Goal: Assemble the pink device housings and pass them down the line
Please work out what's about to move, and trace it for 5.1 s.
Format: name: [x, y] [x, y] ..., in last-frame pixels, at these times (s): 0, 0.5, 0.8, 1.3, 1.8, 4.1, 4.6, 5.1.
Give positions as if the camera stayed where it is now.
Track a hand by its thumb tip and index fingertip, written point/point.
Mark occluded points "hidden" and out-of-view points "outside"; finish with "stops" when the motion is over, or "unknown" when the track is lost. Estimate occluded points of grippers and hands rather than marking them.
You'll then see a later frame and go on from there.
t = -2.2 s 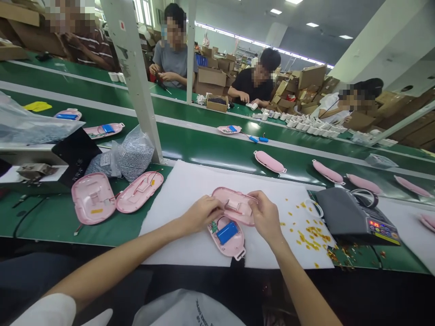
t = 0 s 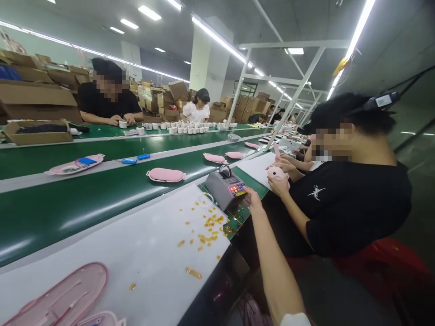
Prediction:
pink housing cover: hidden hidden hidden outside [51, 325] hidden [136, 188] [136, 188]

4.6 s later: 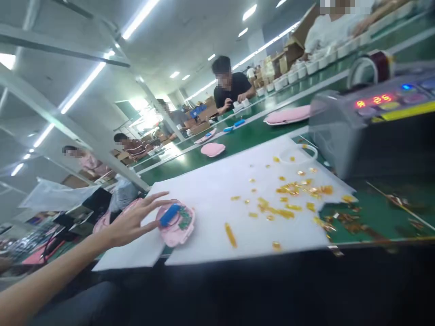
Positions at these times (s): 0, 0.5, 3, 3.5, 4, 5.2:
pink housing base with battery: [177, 223] [176, 217] [203, 211] stops
pink housing cover: hidden [305, 297] hidden hidden [183, 201] [191, 204]
left hand: [160, 220]/[170, 201] [134, 237]/[145, 227] unknown

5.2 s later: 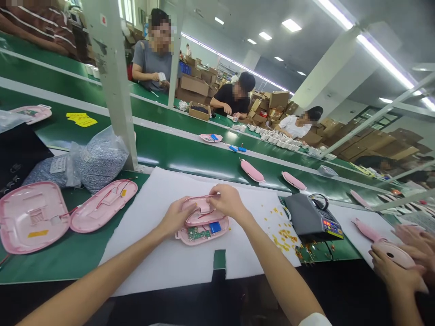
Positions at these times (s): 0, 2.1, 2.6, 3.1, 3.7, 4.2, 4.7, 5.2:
pink housing cover: [203, 210] hidden [232, 167] stops
pink housing base with battery: hidden hidden hidden [205, 219] [207, 224] [208, 228] [211, 232] [211, 232]
pink housing cover: hidden hidden hidden [299, 311] [256, 251] [229, 214] [223, 213] [217, 209]

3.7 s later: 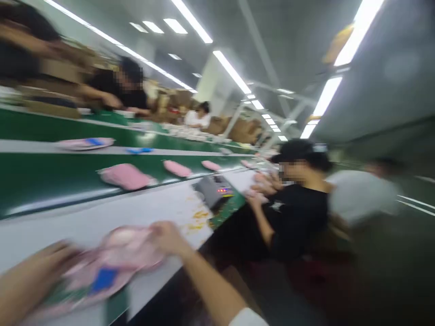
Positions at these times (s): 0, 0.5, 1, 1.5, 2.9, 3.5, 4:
pink housing base with battery: [99, 271] [100, 276] [108, 276] stops
pink housing cover: [171, 258] [126, 239] [107, 246] [88, 250] hidden hidden [81, 254]

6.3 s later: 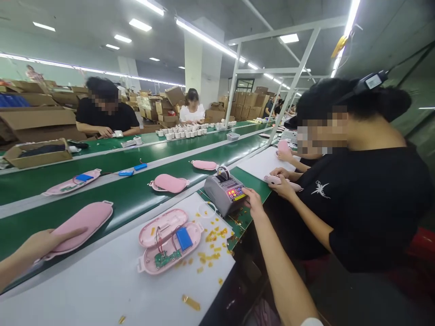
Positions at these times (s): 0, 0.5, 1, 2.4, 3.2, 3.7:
pink housing base with battery: [171, 248] [172, 247] [178, 251] [162, 300] stops
pink housing cover: [163, 226] [164, 226] [173, 221] [138, 271] [138, 276] [136, 278]
left hand: [77, 214]/[62, 234] [150, 236]/[146, 234] [157, 240]/[156, 225] [113, 286]/[114, 288] [113, 292]/[119, 278] [118, 290]/[124, 276]
right hand: [241, 185]/[242, 188] [243, 196]/[242, 204] [210, 216]/[211, 210] [132, 266]/[119, 259] [121, 278]/[115, 267] [117, 282]/[123, 286]

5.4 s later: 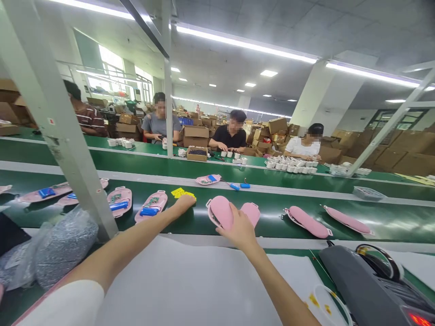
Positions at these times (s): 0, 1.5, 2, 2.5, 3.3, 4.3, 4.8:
pink housing cover: [221, 211] hidden hidden [248, 203] stops
pink housing base with battery: [151, 206] hidden hidden outside outside stops
yellow label card: [185, 197] hidden hidden [141, 300] [141, 300] [141, 300] hidden

